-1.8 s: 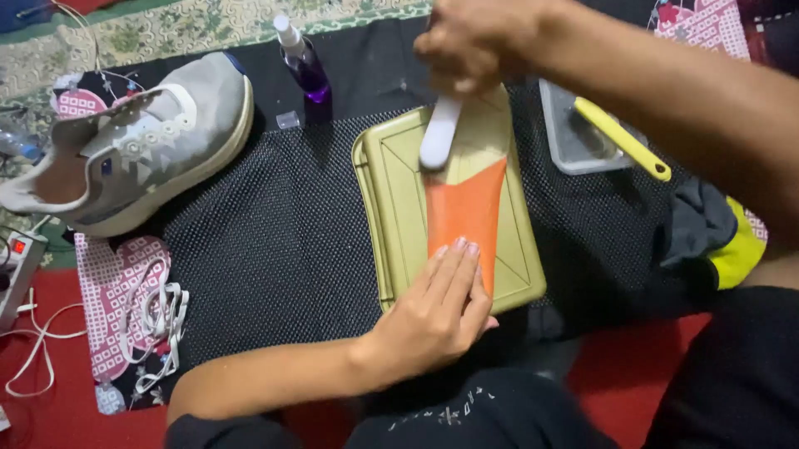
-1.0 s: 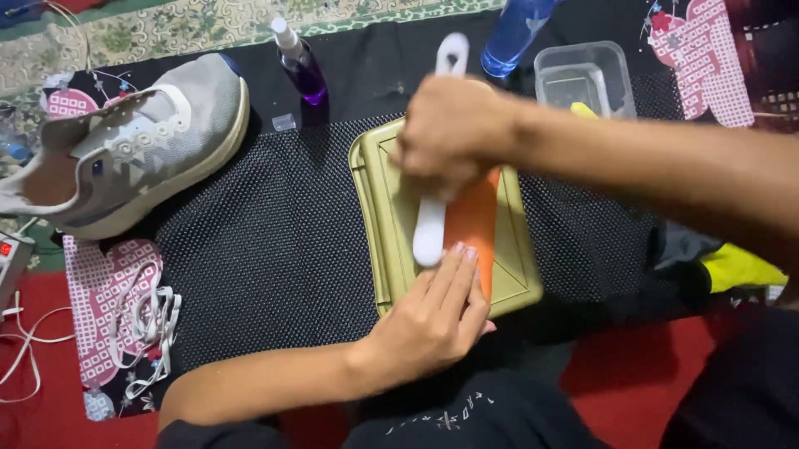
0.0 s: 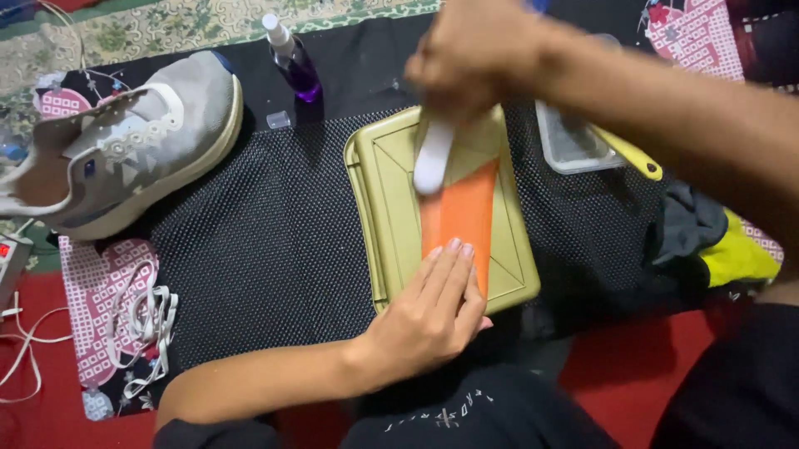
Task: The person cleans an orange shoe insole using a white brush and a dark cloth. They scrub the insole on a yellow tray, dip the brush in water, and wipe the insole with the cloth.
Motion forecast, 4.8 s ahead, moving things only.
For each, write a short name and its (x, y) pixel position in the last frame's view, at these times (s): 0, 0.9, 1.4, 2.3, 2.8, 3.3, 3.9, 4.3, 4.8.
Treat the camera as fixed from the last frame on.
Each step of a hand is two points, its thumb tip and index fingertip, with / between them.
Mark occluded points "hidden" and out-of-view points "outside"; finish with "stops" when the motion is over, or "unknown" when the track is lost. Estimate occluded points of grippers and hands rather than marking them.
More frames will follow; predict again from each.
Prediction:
orange and pale yellow insole: (461, 202) (464, 199) (463, 202) (461, 201) (462, 202) (467, 212) (469, 208) (459, 192) (474, 234)
white brush: (456, 81) (451, 79) (454, 99) (466, 88) (462, 98) (454, 156) (459, 146) (570, 104) (600, 196)
left hand: (485, 305)/(466, 282) (489, 304)/(471, 276) (485, 303)/(466, 278) (486, 303)/(467, 278) (485, 303)/(467, 278) (485, 303)/(467, 276) (486, 301)/(468, 274) (489, 312)/(478, 262) (486, 318)/(482, 269)
right hand: (441, 109)/(452, 102) (447, 110)/(443, 92) (428, 139)/(441, 120) (441, 104)/(449, 90) (438, 128)/(444, 114) (443, 163)/(439, 132) (433, 154)/(439, 134) (540, 70)/(568, 96) (593, 205)/(614, 182)

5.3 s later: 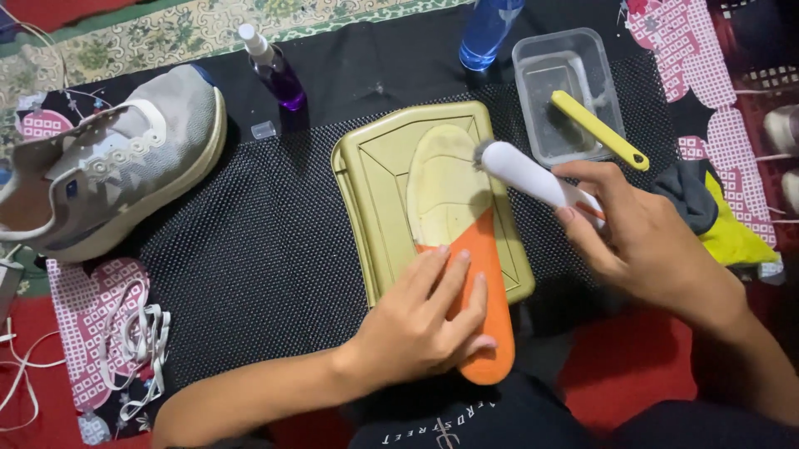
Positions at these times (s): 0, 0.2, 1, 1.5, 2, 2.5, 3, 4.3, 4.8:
orange and pale yellow insole: (459, 249) (466, 260) (478, 244) (483, 245) (482, 246) (483, 247) (482, 250) (489, 254) (487, 255)
white brush: (564, 198) (568, 196) (553, 216) (496, 191) (522, 198) (535, 213) (537, 215) (492, 180) (491, 183)
left hand: (493, 340)/(482, 281) (476, 366)/(487, 287) (518, 330)/(490, 260) (503, 324)/(489, 245) (487, 314)/(492, 256) (486, 315)/(490, 256) (485, 315)/(494, 247) (489, 313)/(492, 264) (488, 319)/(492, 267)
right hand: (567, 221)/(565, 170) (573, 214)/(571, 165) (562, 246)/(535, 187) (516, 207)/(456, 160) (537, 223)/(478, 175) (544, 232)/(484, 179) (533, 236)/(493, 177) (505, 209)/(449, 151) (494, 214)/(450, 153)

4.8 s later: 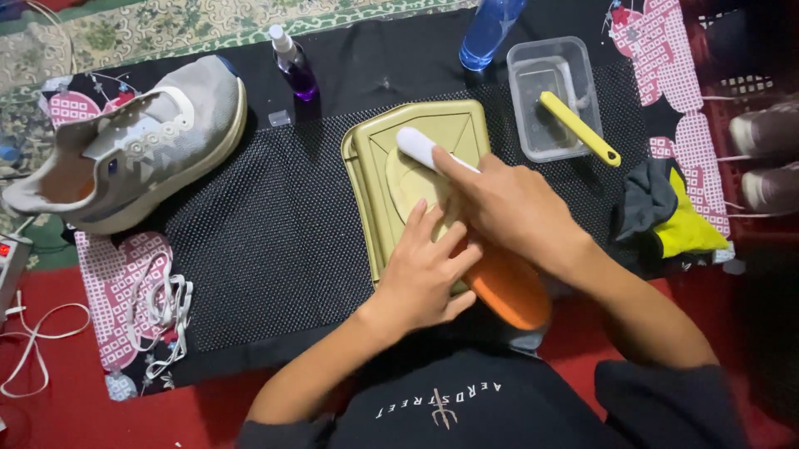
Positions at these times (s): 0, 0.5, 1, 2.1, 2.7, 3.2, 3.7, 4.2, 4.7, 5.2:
orange and pale yellow insole: (468, 239) (465, 238) (465, 235) (444, 227) (451, 226) (457, 221) (453, 225) (449, 222) (434, 221) (429, 221)
white brush: (473, 178) (457, 169) (486, 210) (625, 94) (600, 107) (594, 123) (598, 116) (617, 103) (482, 134) (464, 77)
left hand: (468, 293)/(472, 249) (470, 288)/(471, 250) (466, 287)/(467, 248) (417, 307)/(464, 280) (452, 278)/(470, 254) (462, 263)/(482, 242) (447, 270)/(469, 249) (455, 269)/(465, 247) (460, 278)/(452, 232) (458, 278)/(452, 235)
right hand: (475, 204)/(439, 152) (465, 201)/(423, 145) (489, 228)/(442, 180) (617, 76)/(638, 95) (583, 97)/(609, 96) (587, 108)/(606, 112) (591, 106)/(608, 110) (605, 107)/(616, 96) (453, 121)/(473, 129) (419, 91)/(441, 90)

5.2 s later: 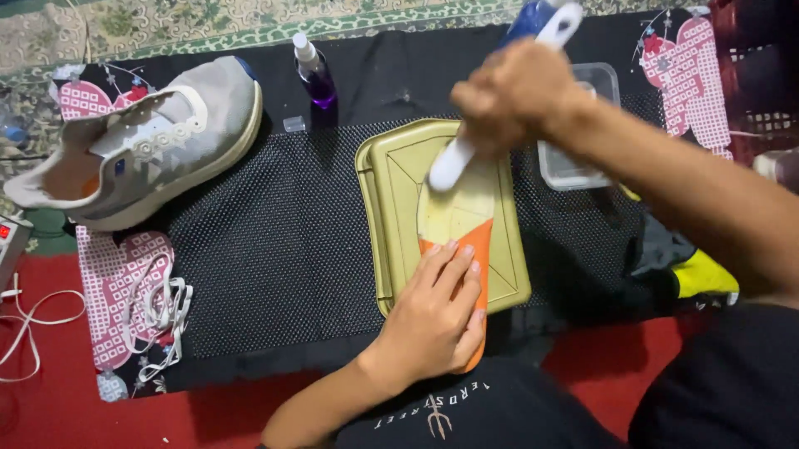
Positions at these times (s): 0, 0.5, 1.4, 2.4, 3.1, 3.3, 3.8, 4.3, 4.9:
orange and pale yellow insole: (456, 249) (459, 250) (462, 251) (465, 262) (465, 261) (463, 255) (462, 261) stops
white brush: (504, 97) (464, 167) (475, 166) (516, 209) (510, 198) (529, 162) (524, 192) (543, 164) (550, 230)
left hand: (481, 313)/(479, 267) (484, 312)/(482, 270) (487, 314)/(484, 269) (489, 305)/(491, 262) stops
right hand: (455, 107)/(478, 108) (437, 144)/(452, 147) (436, 150)/(460, 149) (474, 208)/(500, 182) (484, 196)/(497, 176) (491, 179)/(507, 156) (495, 195)/(506, 175) (507, 163)/(529, 159) (515, 217)/(530, 206)

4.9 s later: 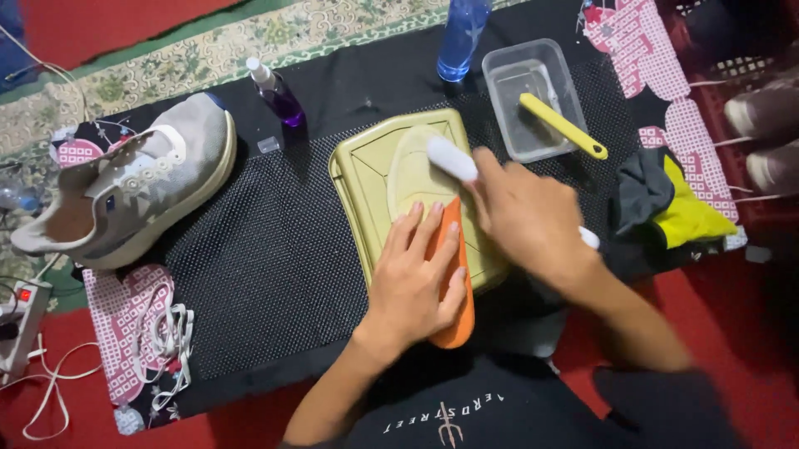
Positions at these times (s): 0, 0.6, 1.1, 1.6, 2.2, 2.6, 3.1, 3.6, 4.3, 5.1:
white brush: (509, 191) (476, 162) (489, 178) (512, 218) (494, 202) (502, 211) (467, 165) (459, 160) (486, 118) (493, 194)
left hand: (461, 264)/(457, 224) (464, 268)/(459, 231) (462, 265)/(458, 224) (462, 262)/(458, 222) (464, 265)/(458, 229) (465, 265)/(457, 231) (464, 266)/(455, 236) (463, 266)/(454, 238) (461, 266)/(453, 222) (469, 289)/(462, 258)
right hand: (475, 184)/(488, 174) (452, 159)/(463, 148) (460, 172)/(470, 156) (473, 206)/(483, 192) (462, 201)/(468, 185) (474, 205)/(467, 186) (445, 173)/(440, 157) (437, 177)/(421, 150) (447, 136)/(463, 127) (462, 210)/(467, 188)

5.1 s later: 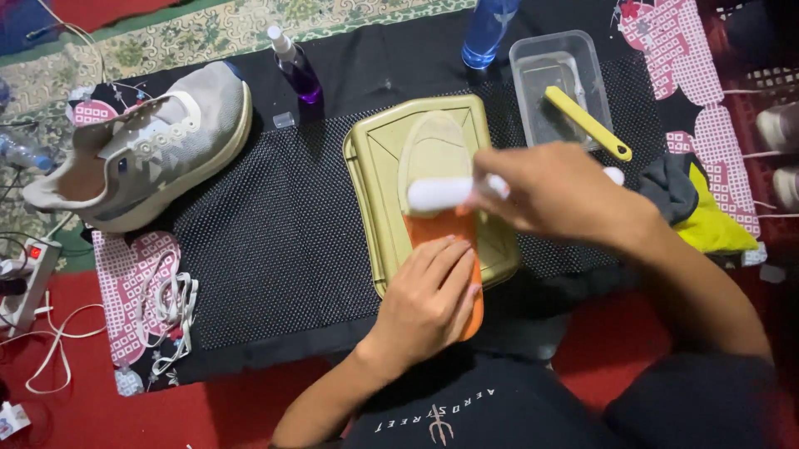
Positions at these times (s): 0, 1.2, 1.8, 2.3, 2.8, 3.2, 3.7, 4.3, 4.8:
white brush: (512, 187) (486, 183) (564, 139) (543, 190) (553, 177) (535, 194) (538, 121) (539, 135) (574, 120)
right hand: (478, 202)/(484, 180) (449, 190)/(472, 171) (537, 140)/(559, 124) (515, 200)/(531, 188) (517, 181)/(542, 169) (494, 193)/(519, 187) (485, 125)/(527, 128) (497, 135)/(522, 137) (545, 97)/(562, 118)

